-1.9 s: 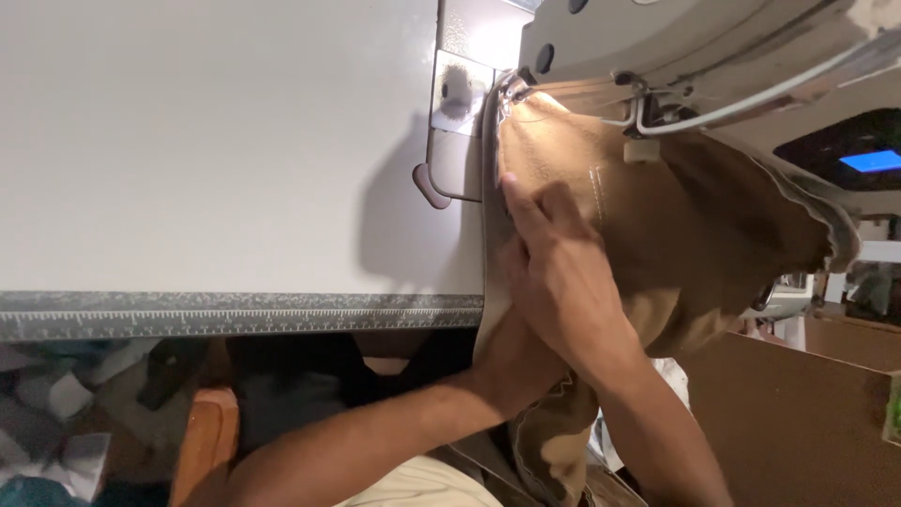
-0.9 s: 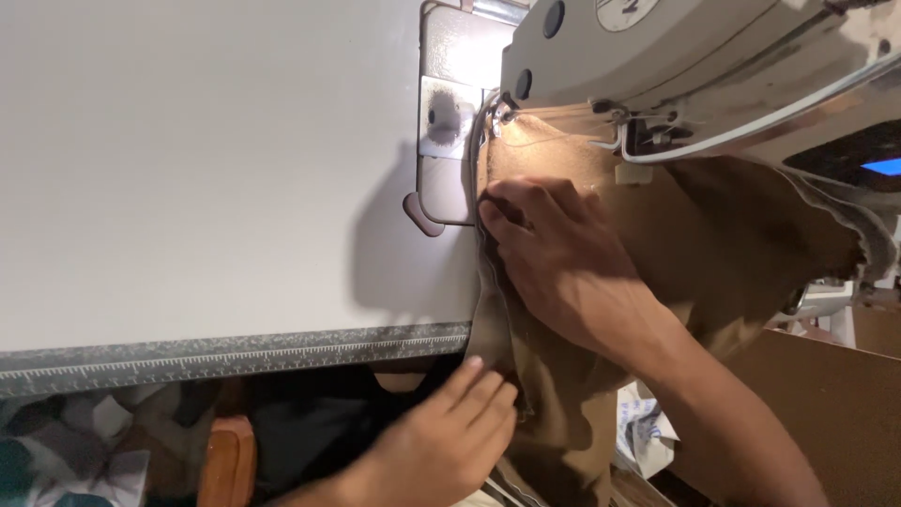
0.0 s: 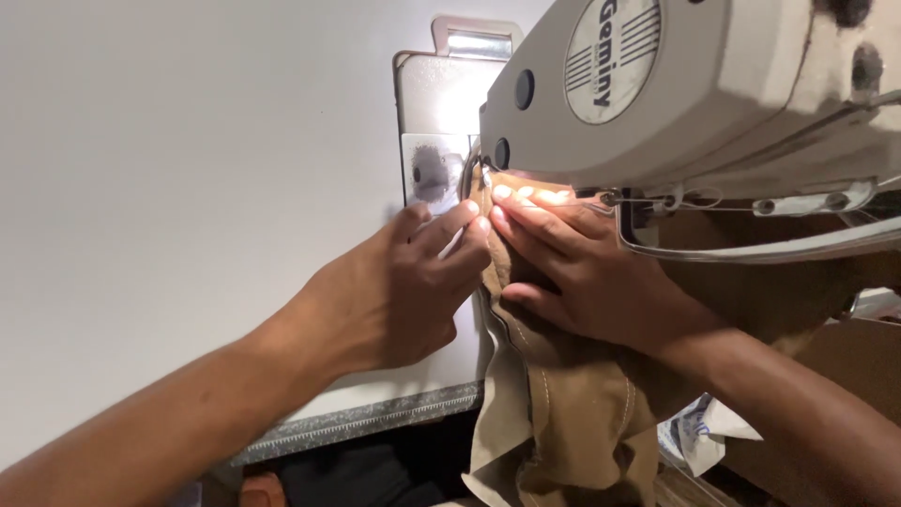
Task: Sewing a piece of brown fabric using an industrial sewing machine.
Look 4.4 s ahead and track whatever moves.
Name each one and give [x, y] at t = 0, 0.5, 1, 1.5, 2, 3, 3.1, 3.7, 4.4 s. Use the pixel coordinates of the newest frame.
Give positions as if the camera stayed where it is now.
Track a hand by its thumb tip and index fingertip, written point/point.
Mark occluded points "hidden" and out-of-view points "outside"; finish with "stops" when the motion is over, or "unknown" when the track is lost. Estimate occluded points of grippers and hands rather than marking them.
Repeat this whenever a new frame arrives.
brown fabric piece with pale lining: [598, 369] [606, 370] [611, 368] [607, 370] [603, 366] [635, 315] [630, 321] [640, 322] [654, 319]
left hand: [446, 305]/[451, 267] [457, 310]/[468, 277] [467, 318]/[482, 264] [463, 314]/[481, 261] [468, 305]/[475, 247] [479, 396]/[465, 354] [486, 422]/[476, 379] [472, 455]/[480, 408] [469, 369]/[484, 319]
right hand: [506, 293]/[496, 213] [523, 303]/[516, 227] [524, 300]/[519, 223] [520, 296]/[516, 218] [517, 288]/[523, 209] [518, 411]/[520, 355] [536, 403]/[527, 346] [500, 365]/[494, 317] [502, 376]/[495, 316]

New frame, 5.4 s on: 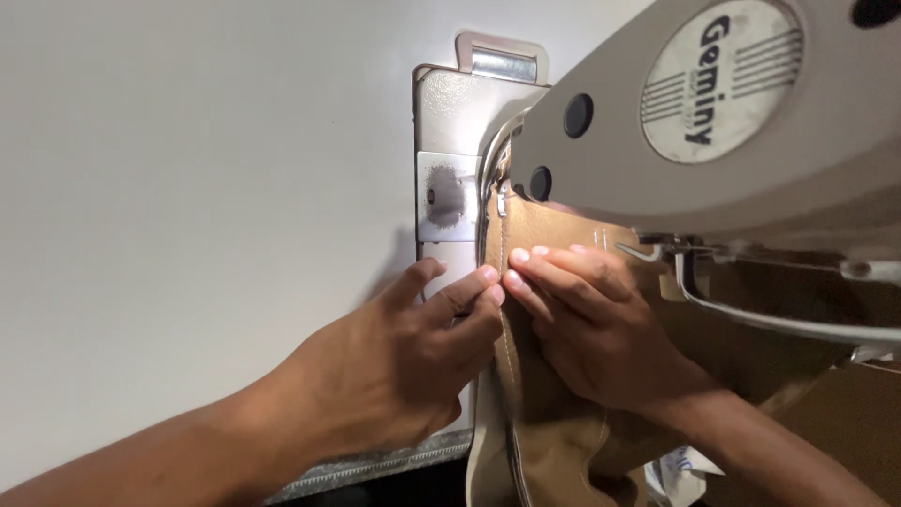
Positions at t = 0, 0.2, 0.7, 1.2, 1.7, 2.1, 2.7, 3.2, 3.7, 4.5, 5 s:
brown fabric piece with pale lining: [591, 408] [588, 408] [596, 403] [600, 399] [566, 389] [524, 427] [550, 493] [561, 500] [503, 418] [575, 443] [521, 373]
left hand: [454, 390]/[475, 331] [456, 382]/[470, 329] [460, 367]/[482, 301] [457, 356]/[455, 293] outside/[457, 481] outside outside outside outside outside unknown
right hand: [538, 323]/[509, 276] [535, 313]/[508, 270] [539, 290]/[510, 253] [522, 284]/[508, 239] [595, 453]/[589, 423] outside outside outside outside outside [655, 307]/[718, 278]

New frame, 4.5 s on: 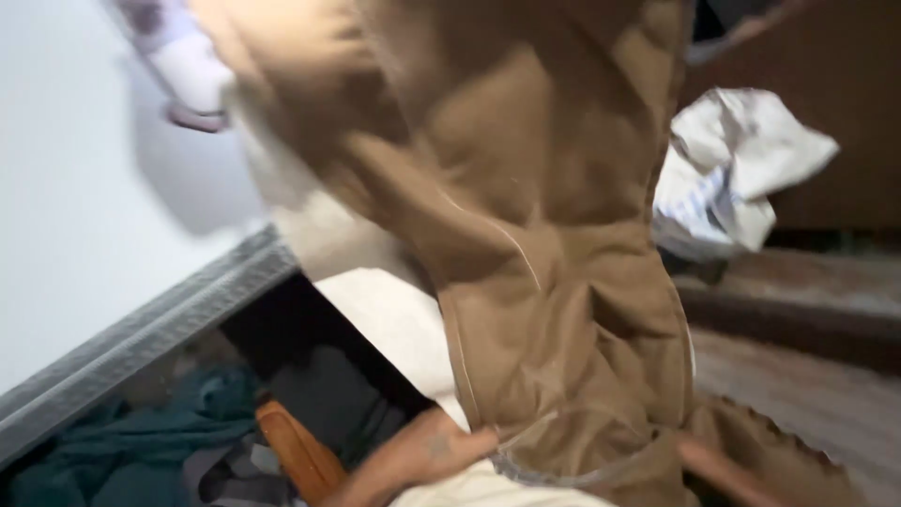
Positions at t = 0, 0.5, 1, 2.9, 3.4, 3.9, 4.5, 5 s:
brown fabric piece with pale lining: [521, 197] [437, 150] [443, 134] [495, 219] [501, 226] [465, 202] [496, 264] [454, 233]
right hand: [720, 496]/[706, 456] outside outside unknown

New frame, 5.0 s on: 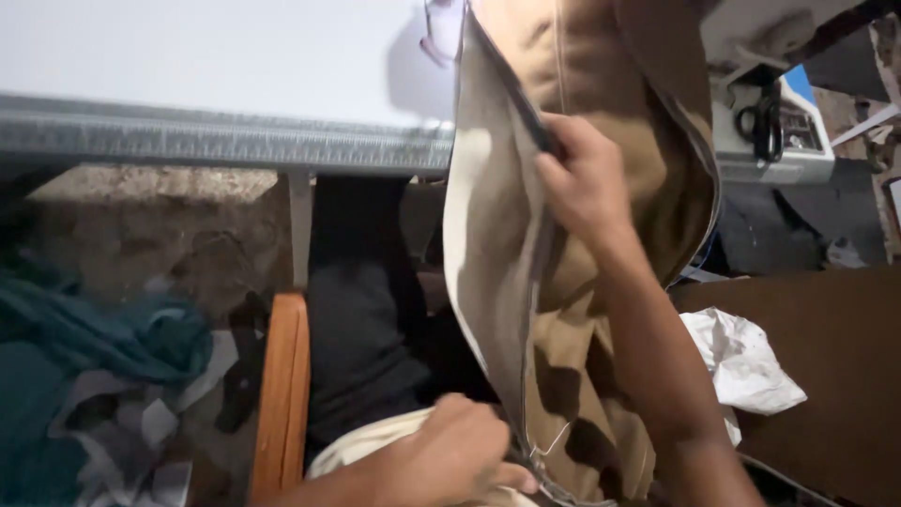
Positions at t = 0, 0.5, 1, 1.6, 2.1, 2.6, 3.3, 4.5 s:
brown fabric piece with pale lining: [577, 253] [623, 112] [622, 43] [603, 67] [611, 54] [636, 48] [648, 19] [633, 38]
left hand: [542, 473]/[506, 453] [588, 186]/[592, 118] [549, 151]/[582, 143] [546, 200]/[561, 181] [534, 202]/[554, 180] outside [521, 21]/[524, 6] outside
right hand: [539, 153]/[537, 114] [629, 70]/[631, 58] [537, 89]/[527, 41] [519, 107]/[499, 52] [510, 100]/[510, 53] [546, 137]/[524, 101] [545, 109]/[534, 78] [548, 114]/[530, 71]

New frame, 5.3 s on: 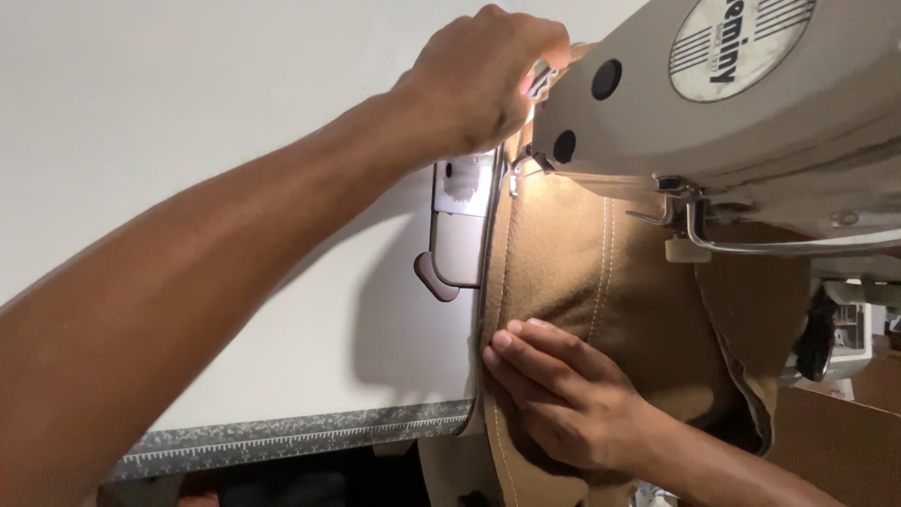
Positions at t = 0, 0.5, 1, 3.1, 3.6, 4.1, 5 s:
brown fabric piece with pale lining: [626, 310] [619, 308] [603, 300] [561, 450] [595, 470] [593, 442] [593, 424]
left hand: [523, 93]/[549, 68] [516, 72]/[544, 53] [527, 55]/[548, 36] outside outside outside outside
right hand: [519, 386]/[497, 357] [525, 383]/[497, 339] [533, 348]/[495, 310] unknown

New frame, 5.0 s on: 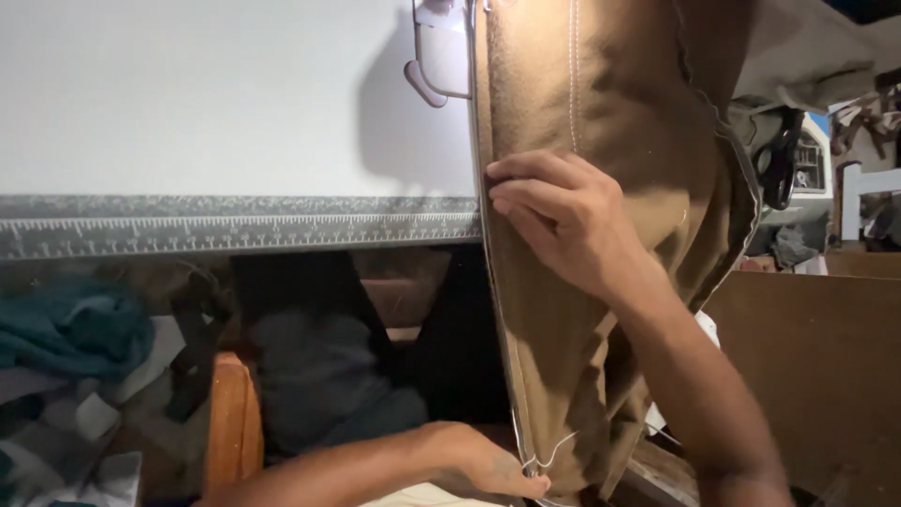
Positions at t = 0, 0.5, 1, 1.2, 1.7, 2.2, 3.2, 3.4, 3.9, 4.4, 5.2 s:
brown fabric piece with pale lining: [626, 190] [634, 192] [636, 211] [639, 207] [638, 206] [628, 190] [663, 165] [684, 177] [690, 177] [692, 154] [686, 118]
right hand: [503, 201]/[501, 188] [512, 257]/[529, 209] [537, 241]/[539, 203] [534, 243]/[527, 200] [518, 254]/[512, 197] [519, 268]/[518, 200] [556, 197]/[544, 152] [574, 217]/[559, 183] [583, 225]/[562, 199] [580, 237]/[556, 201] [587, 178]/[557, 140]

